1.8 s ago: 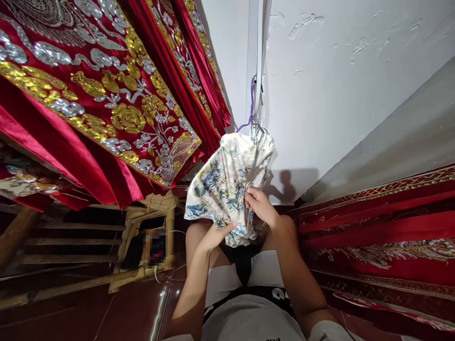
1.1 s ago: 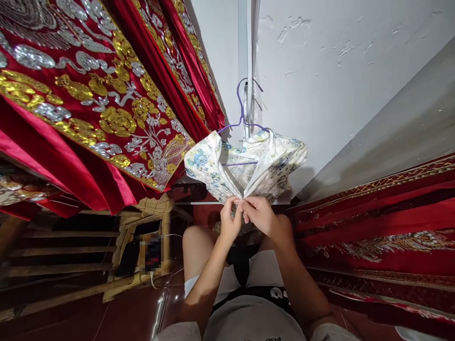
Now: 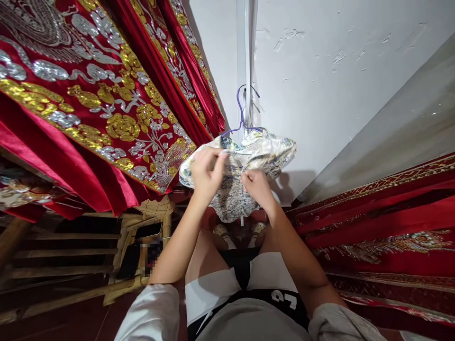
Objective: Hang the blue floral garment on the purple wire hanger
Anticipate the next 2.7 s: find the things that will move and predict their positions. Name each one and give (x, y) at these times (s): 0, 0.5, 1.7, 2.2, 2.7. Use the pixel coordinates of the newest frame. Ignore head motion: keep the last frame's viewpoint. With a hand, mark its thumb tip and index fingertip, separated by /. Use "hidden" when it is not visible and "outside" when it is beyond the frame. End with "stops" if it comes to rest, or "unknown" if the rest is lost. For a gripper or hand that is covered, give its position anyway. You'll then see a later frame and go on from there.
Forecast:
blue floral garment: (238, 170) (248, 178) (240, 204) (236, 201) (237, 195)
purple wire hanger: (242, 128) (241, 140) (247, 144) (247, 144) (256, 149)
left hand: (226, 154)/(226, 157) (201, 182)/(205, 177) (220, 218)/(206, 229) (201, 195)/(196, 199) (207, 165)/(212, 154)
right hand: (243, 177)/(245, 188) (243, 202)/(244, 212) (256, 165)/(252, 147) (266, 176)/(270, 178) (258, 178)/(259, 183)

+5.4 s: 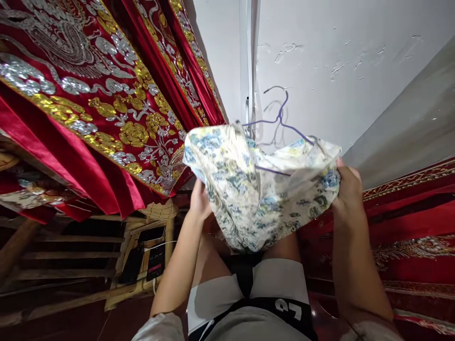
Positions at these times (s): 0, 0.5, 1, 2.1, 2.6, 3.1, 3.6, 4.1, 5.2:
blue floral garment: (257, 188) (247, 189) (238, 190) (253, 187) (254, 189) (249, 177) (263, 197) (252, 226) (247, 200)
purple wire hanger: (279, 138) (256, 152) (256, 152) (253, 141) (257, 139) (251, 146) (238, 149) (238, 149) (266, 154)
left hand: (203, 173)/(219, 176) (224, 211)/(220, 198) (230, 217)/(225, 204) (250, 218)/(252, 217) (251, 165)/(255, 159) (187, 164)/(195, 167) (236, 189)/(238, 193) (243, 208)/(246, 214) (223, 166)/(225, 159)

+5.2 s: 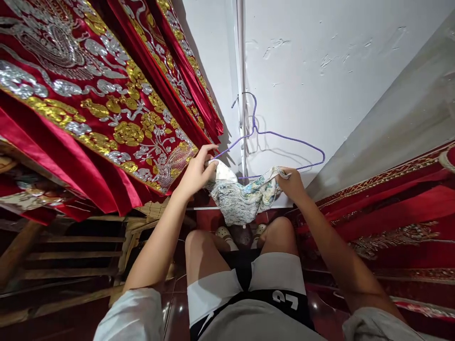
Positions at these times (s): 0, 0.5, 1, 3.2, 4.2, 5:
blue floral garment: (242, 196) (258, 191) (255, 190) (227, 186) (243, 179) (236, 173)
purple wire hanger: (259, 152) (248, 146) (244, 142) (241, 132) (242, 133) (237, 131)
left hand: (217, 164)/(220, 157) (203, 152)/(206, 151) (209, 153)/(210, 148) unknown
right hand: (276, 176)/(283, 181) (299, 173)/(305, 173) (317, 159)/(286, 165) (244, 211)/(245, 218) (245, 145)/(243, 157) (240, 173)/(242, 184)

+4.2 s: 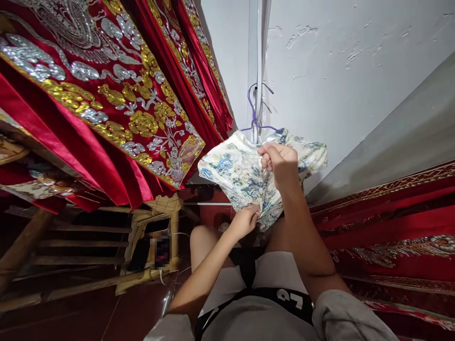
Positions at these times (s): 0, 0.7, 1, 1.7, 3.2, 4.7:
blue floral garment: (255, 176) (251, 170) (250, 173) (263, 214) (242, 193) (263, 182)
purple wire hanger: (256, 128) (252, 125) (247, 141) (249, 142) (249, 142) (248, 132)
left hand: (257, 214)/(259, 219) (222, 140)/(227, 142) unknown
right hand: (262, 140)/(258, 153) (254, 169)/(255, 181) (254, 191)/(254, 202) (270, 190)/(256, 203) (275, 173)/(283, 175) unknown

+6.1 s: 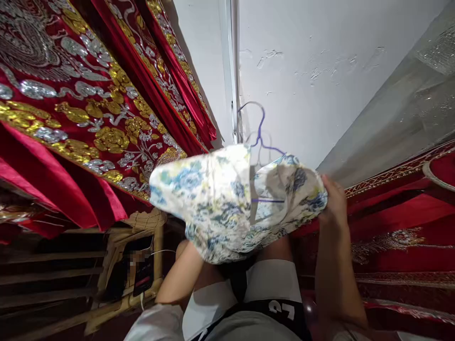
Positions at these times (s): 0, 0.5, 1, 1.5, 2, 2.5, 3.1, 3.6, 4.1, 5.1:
blue floral garment: (235, 202) (229, 192) (231, 192) (230, 194) (231, 188) (243, 188) (247, 181) (250, 187) (256, 195) (237, 213)
purple wire hanger: (260, 159) (237, 155) (244, 153) (243, 152) (242, 152) (244, 144) (244, 150) (240, 153) (224, 153) (224, 153)
right hand: (322, 175)/(318, 182) (296, 166)/(292, 176) (246, 215)/(246, 229) (243, 220)/(249, 232) (237, 221)/(241, 235) (246, 161)/(244, 174) (244, 190)/(245, 201) (251, 209)/(252, 219) (259, 220)/(264, 232) (245, 172)/(242, 174)

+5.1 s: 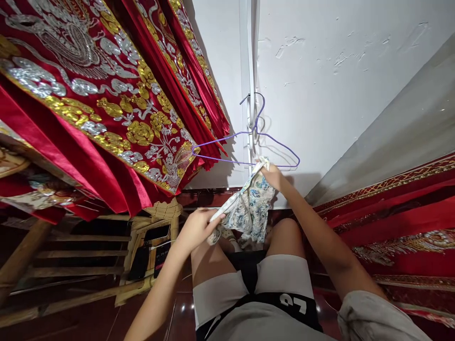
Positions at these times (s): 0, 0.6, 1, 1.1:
blue floral garment: (250, 207) (250, 198) stops
purple wire hanger: (250, 149) (250, 149) (260, 155) (261, 156)
left hand: (224, 216)/(218, 227) (201, 166)/(208, 164) (204, 161)/(211, 151) (210, 160)/(219, 150)
right hand: (259, 166)/(256, 169) (275, 176)/(289, 183) (272, 181)/(284, 190) (271, 183)/(281, 192)

